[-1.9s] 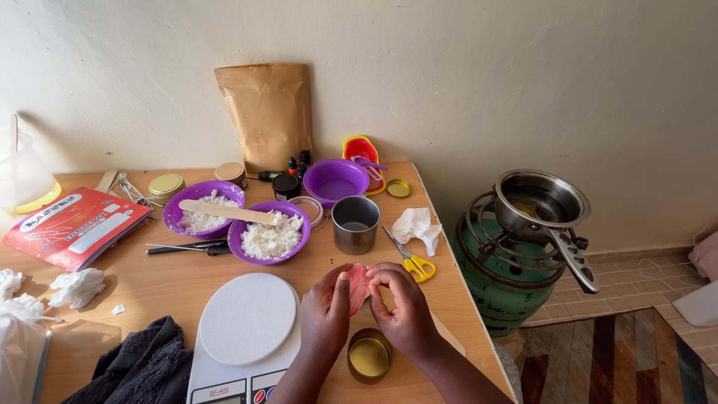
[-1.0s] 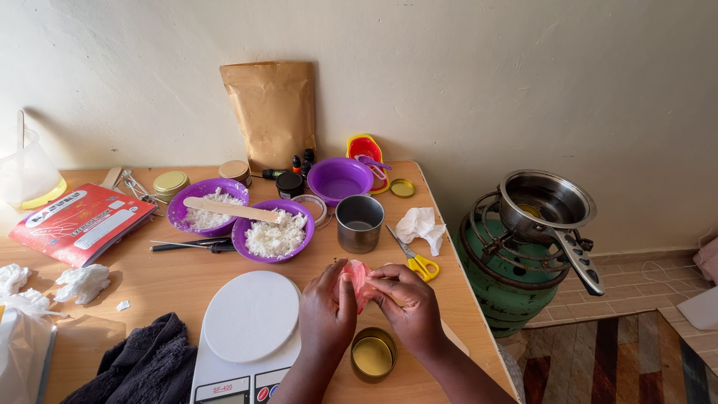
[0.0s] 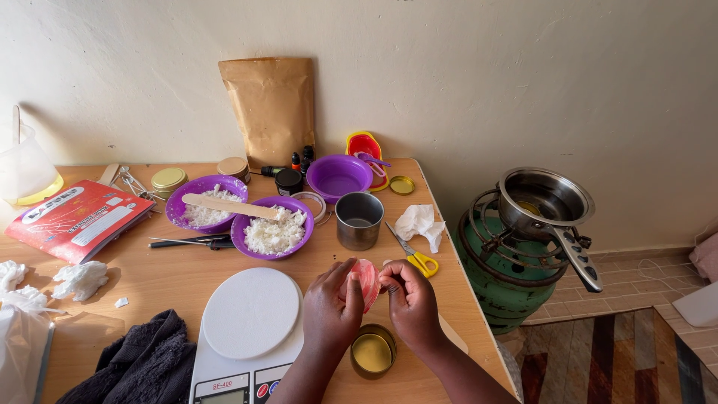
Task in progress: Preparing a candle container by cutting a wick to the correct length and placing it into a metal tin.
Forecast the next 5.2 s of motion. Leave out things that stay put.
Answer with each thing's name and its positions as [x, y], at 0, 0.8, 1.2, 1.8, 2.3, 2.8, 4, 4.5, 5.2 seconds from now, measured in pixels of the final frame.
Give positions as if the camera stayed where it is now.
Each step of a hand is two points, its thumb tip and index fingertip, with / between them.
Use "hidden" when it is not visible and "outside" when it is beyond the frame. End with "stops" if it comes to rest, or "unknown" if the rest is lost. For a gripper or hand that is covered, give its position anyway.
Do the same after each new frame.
small pink translucent packet: [363, 283] [359, 281] [357, 281] [360, 282] [365, 283] [365, 285] [364, 285] [367, 287] [362, 320]
left hand: [354, 277]/[357, 260] [343, 270]/[354, 264] [339, 268]/[348, 263] [342, 271]/[353, 264] [350, 273]/[358, 265] [352, 272]/[365, 268] [350, 273]/[364, 269] [356, 274]/[371, 273] [372, 297]/[374, 291]
right hand: [385, 277]/[380, 281] [375, 281]/[372, 272] [370, 283]/[371, 278] [379, 276]/[375, 274] [386, 272]/[383, 273] [390, 269]/[383, 268] [386, 267]/[377, 270] [391, 264]/[382, 266] [372, 286]/[368, 285]

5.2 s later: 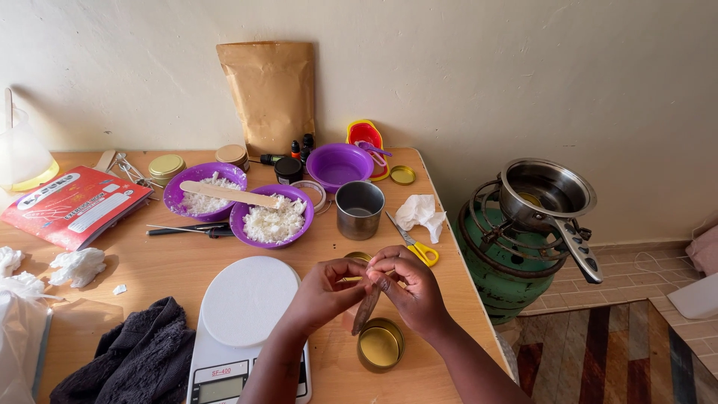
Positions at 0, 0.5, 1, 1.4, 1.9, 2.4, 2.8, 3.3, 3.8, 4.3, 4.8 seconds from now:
small pink translucent packet: [362, 309] [359, 300] [370, 274] [375, 280] [376, 280] [371, 283] [370, 282] [369, 276] [345, 282] [328, 280] [332, 281]
left hand: [372, 286]/[375, 280] [361, 273]/[363, 273] [357, 265]/[360, 264] [357, 280]/[362, 267] [357, 273]/[361, 266] [354, 273]/[354, 264] [349, 264]/[350, 261] [364, 279]/[362, 255] [340, 249]/[349, 252] [327, 248]/[332, 246] [338, 251]/[342, 252]
right hand: [373, 275]/[369, 274] [373, 279]/[376, 250] [350, 297]/[375, 234] [354, 301]/[357, 249] [351, 299]/[360, 248] [348, 305]/[357, 251] [349, 304]/[356, 252] [360, 292]/[362, 251] [367, 284]/[357, 249] [410, 258]/[417, 247] [424, 259]/[434, 259]

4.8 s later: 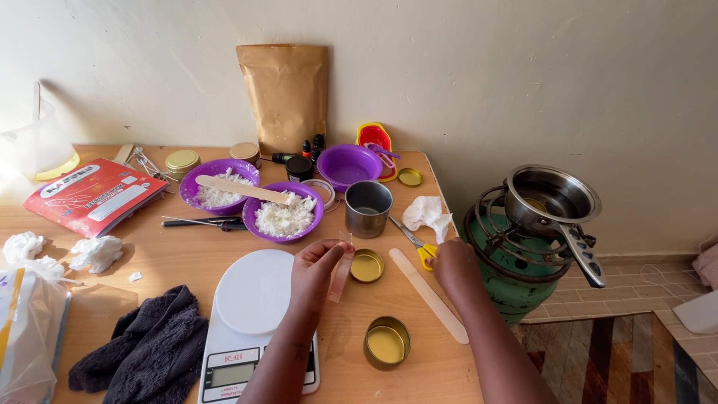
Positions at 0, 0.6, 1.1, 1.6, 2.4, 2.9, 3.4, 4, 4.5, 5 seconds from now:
small pink translucent packet: [340, 274] [336, 273] [335, 281] [339, 285] [344, 288] stops
yellow-handled scissors: [420, 246] [397, 248] [414, 239] [387, 271] [388, 275] stops
left hand: [346, 245]/[350, 247] [338, 243]/[344, 248] [345, 249]/[352, 253] [352, 254]/[358, 256] [358, 260]/[364, 266] [357, 257]/[362, 263] [357, 259]/[360, 267] stops
right hand: [429, 259]/[438, 259] [395, 271]/[397, 264] [419, 253]/[395, 247] [380, 310]/[391, 280] [395, 311]/[377, 274] [394, 313]/[375, 276] [389, 311]/[376, 269] [395, 310]/[380, 273] stops

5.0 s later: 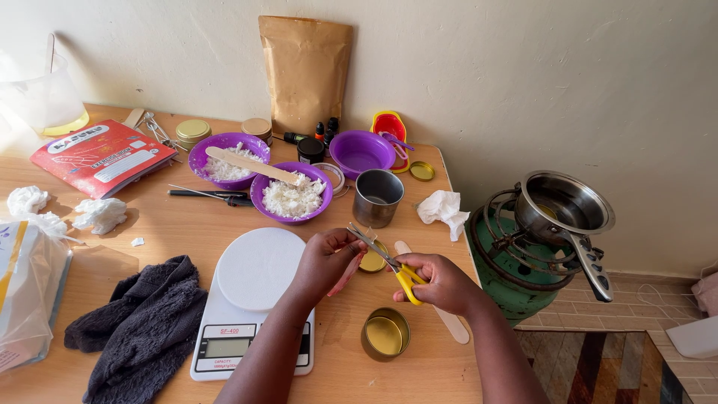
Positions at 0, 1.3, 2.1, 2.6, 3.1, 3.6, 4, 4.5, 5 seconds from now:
small pink translucent packet: [344, 275] [346, 271] [363, 289] [354, 282] [356, 287] [354, 279] [354, 276] [353, 275] [358, 279]
yellow-handled scissors: [396, 266] [399, 259] [397, 261] [406, 266] [406, 267] [422, 247] [441, 239] [428, 253] [407, 243]
left hand: [364, 242]/[364, 251] [358, 236]/[363, 243] [368, 262]/[369, 266] [370, 254]/[368, 256] [374, 258]/[370, 262] [368, 249]/[364, 254] [366, 245]/[364, 250] [365, 242]/[364, 246] [372, 248]/[370, 250]
right hand: [395, 295]/[385, 265] [396, 286]/[388, 258] [438, 253]/[378, 271] [448, 260]/[386, 292] [448, 260]/[389, 296] [461, 263]/[395, 263] [429, 260]/[464, 229] [427, 276]/[431, 278] [399, 251]/[396, 231]

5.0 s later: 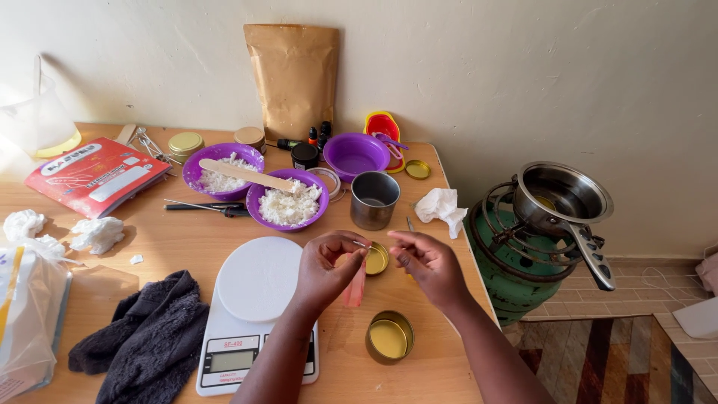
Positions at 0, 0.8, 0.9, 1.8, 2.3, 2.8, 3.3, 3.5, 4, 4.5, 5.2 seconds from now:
small pink translucent packet: [355, 285] hidden hidden [347, 258] [352, 291] [364, 262] [350, 263] stops
yellow-handled scissors: [411, 228] [411, 228] [411, 228] [411, 228] [411, 228] [419, 251] [415, 249] [413, 252] [425, 263] [430, 265] [396, 277]
left hand: [367, 253]/[365, 255] [344, 233]/[344, 236] [346, 232]/[345, 233] [363, 243]/[361, 243] [360, 248]/[362, 242] [360, 233]/[363, 234] [344, 231]/[351, 235] [344, 232]/[350, 235] [338, 234]/[345, 234] [346, 236]/[349, 238] [348, 236]/[350, 235]
right hand: [395, 253]/[391, 234] [165, 217]/[168, 213] [131, 216]/[129, 212] [57, 228]/[61, 220] [334, 263]/[327, 259] [418, 267]/[429, 261] [411, 266]/[425, 258] [419, 272]/[425, 264] [433, 286]/[426, 266] [421, 288]/[422, 269] [397, 312]/[404, 272]

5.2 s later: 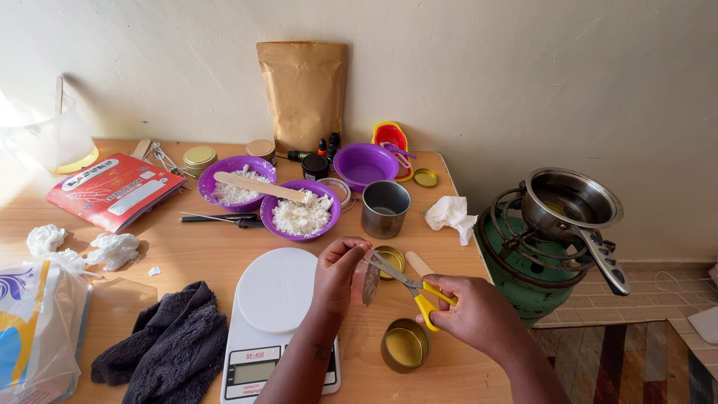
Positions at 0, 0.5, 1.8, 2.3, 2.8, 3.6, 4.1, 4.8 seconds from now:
small pink translucent packet: [366, 279] [366, 281] [368, 285] [368, 285] [368, 284] [369, 286] [369, 286] [395, 298]
left hand: [364, 247]/[366, 246] [368, 249]/[369, 249] [373, 253]/[376, 250] [371, 253]/[374, 251] [370, 253]/[368, 229] [372, 253]/[372, 244] stops
right hand: [417, 324]/[421, 283] [413, 318]/[413, 283] [409, 318]/[413, 281] [404, 315]/[409, 281] [402, 319]/[415, 281] [406, 321]/[416, 303] [409, 320]/[418, 307] [417, 318]/[413, 275]

